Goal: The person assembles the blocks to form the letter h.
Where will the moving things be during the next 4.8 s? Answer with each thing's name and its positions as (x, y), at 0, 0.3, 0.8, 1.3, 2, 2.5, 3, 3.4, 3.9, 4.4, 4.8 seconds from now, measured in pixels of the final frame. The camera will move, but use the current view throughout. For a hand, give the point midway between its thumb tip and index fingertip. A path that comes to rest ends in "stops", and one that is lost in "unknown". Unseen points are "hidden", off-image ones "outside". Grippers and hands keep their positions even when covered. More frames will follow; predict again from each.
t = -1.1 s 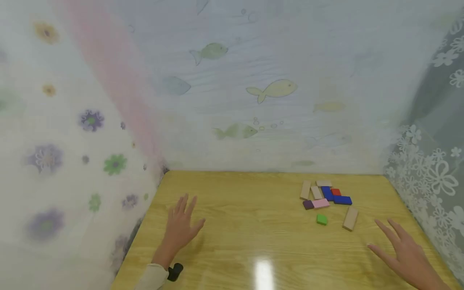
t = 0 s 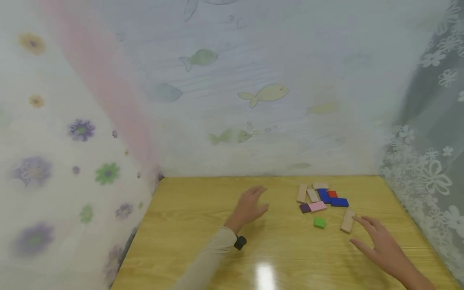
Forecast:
long plain wooden block: (302, 193) (302, 193) (302, 193) (302, 191) (295, 198) (296, 202) (294, 205) (294, 207) (280, 215) (257, 220) (242, 231)
left hand: (266, 197) (281, 193) (294, 193) (305, 204) (297, 208) (296, 202) (296, 206) (296, 208) (282, 216) (260, 221) (244, 232)
right hand: (348, 228) (345, 223) (341, 217) (343, 215) (340, 219) stops

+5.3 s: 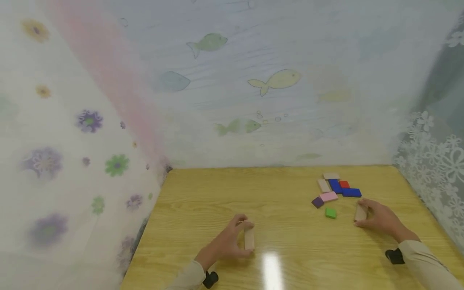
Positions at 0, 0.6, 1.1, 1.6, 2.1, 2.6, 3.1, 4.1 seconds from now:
long plain wooden block: (249, 238) (250, 251) (247, 252) (246, 251) (245, 250) (246, 251) stops
left hand: (251, 238) (253, 251) stops

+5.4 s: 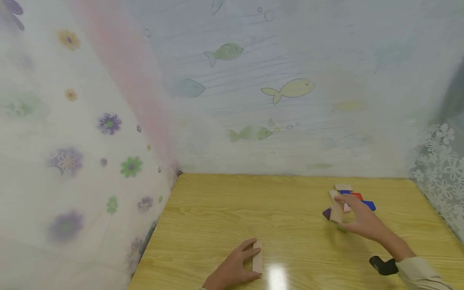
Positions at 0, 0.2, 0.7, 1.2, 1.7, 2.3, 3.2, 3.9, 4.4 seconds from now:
long plain wooden block: (336, 210) (330, 211) (316, 213) (305, 215) (294, 217) (284, 218) (269, 222) (261, 226) (259, 229)
right hand: (332, 211) (325, 212) (311, 213) (301, 215) (290, 216) (281, 217) (265, 222) (257, 226) (256, 229)

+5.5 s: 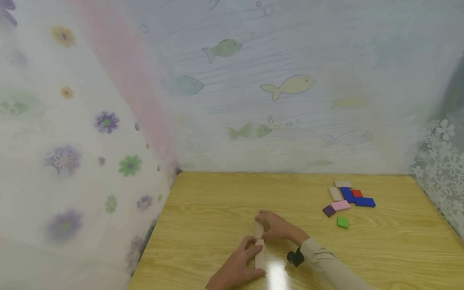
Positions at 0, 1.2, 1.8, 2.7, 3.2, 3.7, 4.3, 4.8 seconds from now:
left hand: (262, 257) (261, 239) stops
right hand: (257, 226) (281, 199) (297, 192) (317, 190) (322, 189) (328, 192) stops

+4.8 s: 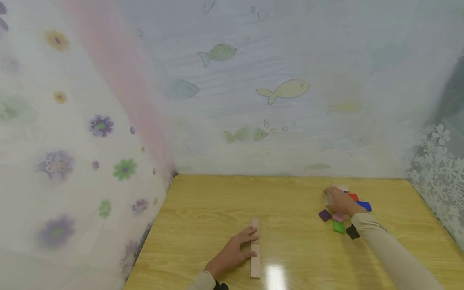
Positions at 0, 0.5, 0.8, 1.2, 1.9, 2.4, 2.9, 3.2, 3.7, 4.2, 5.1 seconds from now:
short plain wooden block: (329, 198) (329, 199) (328, 195) (320, 191) (305, 193) (295, 197) (285, 198) (282, 200) (274, 205) (267, 208) (258, 209)
right hand: (323, 199) (323, 199) (323, 194) (315, 190) (299, 191) (290, 196) (280, 198) (277, 200) (269, 204) (263, 206) (254, 206)

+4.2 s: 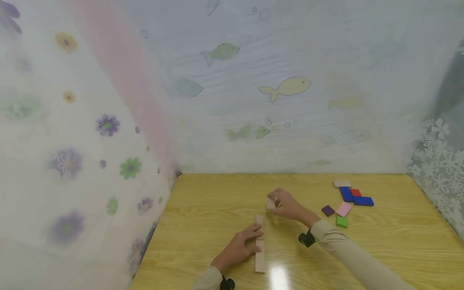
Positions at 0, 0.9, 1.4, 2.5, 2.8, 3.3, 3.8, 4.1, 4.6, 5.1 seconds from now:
short plain wooden block: (271, 204) (262, 206) stops
right hand: (266, 202) (257, 203) (255, 207) (256, 208) (256, 207) (256, 207) (259, 203) (262, 196) (276, 189) (289, 185)

